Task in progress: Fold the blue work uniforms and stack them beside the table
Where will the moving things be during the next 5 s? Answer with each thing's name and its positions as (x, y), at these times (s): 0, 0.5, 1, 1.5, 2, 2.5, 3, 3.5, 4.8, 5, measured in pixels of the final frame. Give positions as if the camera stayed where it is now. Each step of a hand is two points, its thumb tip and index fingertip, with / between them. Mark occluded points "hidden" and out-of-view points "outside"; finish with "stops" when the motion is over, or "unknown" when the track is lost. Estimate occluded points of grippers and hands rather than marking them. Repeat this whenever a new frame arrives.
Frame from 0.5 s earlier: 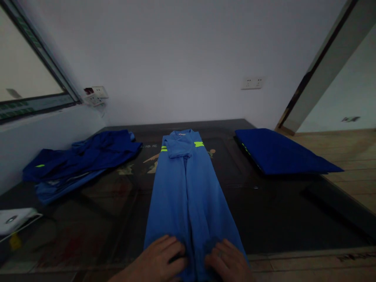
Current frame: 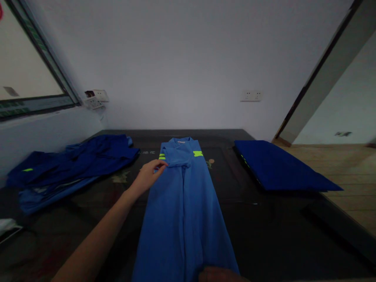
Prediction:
light blue work shirt with reflective stripes: (184, 200) (182, 186) (184, 177) (182, 179) (182, 175) (181, 178) (181, 181) (180, 188) (183, 187) (184, 184)
left hand: (165, 167)/(167, 168) (174, 167)/(183, 160) (171, 164)/(177, 163) (169, 162)/(171, 164) (178, 165)/(181, 163) (179, 167)/(179, 166) (178, 169)/(178, 171) (204, 219)/(209, 200) unknown

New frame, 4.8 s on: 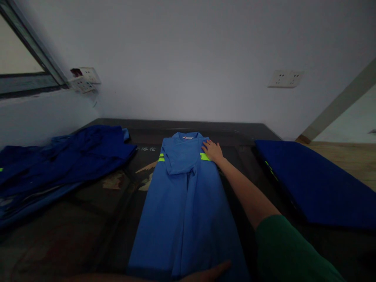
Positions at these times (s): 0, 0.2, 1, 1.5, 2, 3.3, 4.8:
light blue work shirt with reflective stripes: (188, 194) (189, 194) (190, 201) (189, 200) (188, 202) (188, 203) (189, 205)
right hand: (203, 147)/(202, 143) (200, 151)/(196, 150) (192, 168)/(192, 169) (191, 169)/(189, 168) (193, 173)/(188, 167) (192, 170)/(192, 171) (192, 179)/(190, 173)

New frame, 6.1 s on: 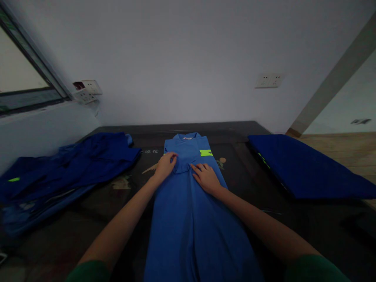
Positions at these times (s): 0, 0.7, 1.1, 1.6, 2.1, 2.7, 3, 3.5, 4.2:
light blue work shirt with reflective stripes: (193, 194) (189, 192) (190, 192) (190, 193) (190, 194) (191, 194) (191, 195) (191, 195) (193, 210)
left hand: (176, 158)/(178, 156) (170, 142)/(171, 144) (184, 151)/(188, 148) (193, 160)/(194, 151) (192, 162)/(194, 152) (184, 172)/(187, 162) (183, 172)/(187, 162) (184, 177)/(187, 171) (180, 193)/(188, 184)

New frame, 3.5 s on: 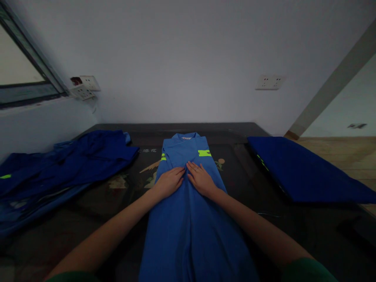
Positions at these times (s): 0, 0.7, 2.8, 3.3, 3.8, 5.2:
light blue work shirt with reflective stripes: (189, 196) (191, 211) hidden (200, 221) (195, 223) (195, 231)
left hand: (182, 178)/(186, 171) (179, 194)/(187, 185) unknown

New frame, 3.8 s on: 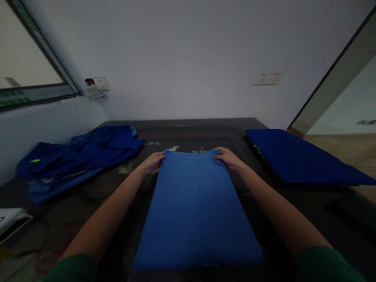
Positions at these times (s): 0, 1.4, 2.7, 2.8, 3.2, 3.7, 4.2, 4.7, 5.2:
light blue work shirt with reflective stripes: (194, 202) (194, 208) (193, 205) (193, 204) (195, 206) (197, 214) (195, 210) (195, 214) (196, 209)
right hand: (214, 157)/(212, 151) (196, 166)/(193, 158) (207, 194)/(206, 178) (215, 191)/(214, 176) (201, 220)/(198, 199) (218, 233)/(218, 207) (210, 232)/(204, 210) (235, 223)/(231, 204) (238, 203)/(235, 186)

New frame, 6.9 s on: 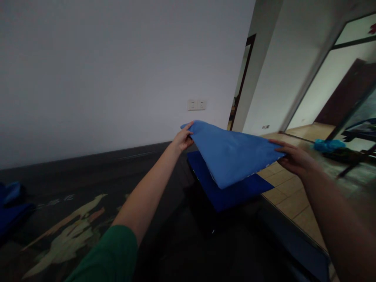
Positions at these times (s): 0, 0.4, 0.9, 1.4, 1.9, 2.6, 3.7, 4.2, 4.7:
light blue work shirt with reflective stripes: (230, 152) (227, 177) (225, 176) (226, 175) (225, 172) stops
dark blue work shirt with reflective stripes: (9, 213) (9, 213) (9, 213) (9, 213) (9, 213) (9, 213) outside outside outside
left hand: (195, 137)/(194, 124) (198, 166)/(196, 156) (195, 163)/(195, 154) (198, 167)/(199, 159) (192, 180)/(194, 170) outside (22, 218)/(24, 212) outside outside/(31, 269)

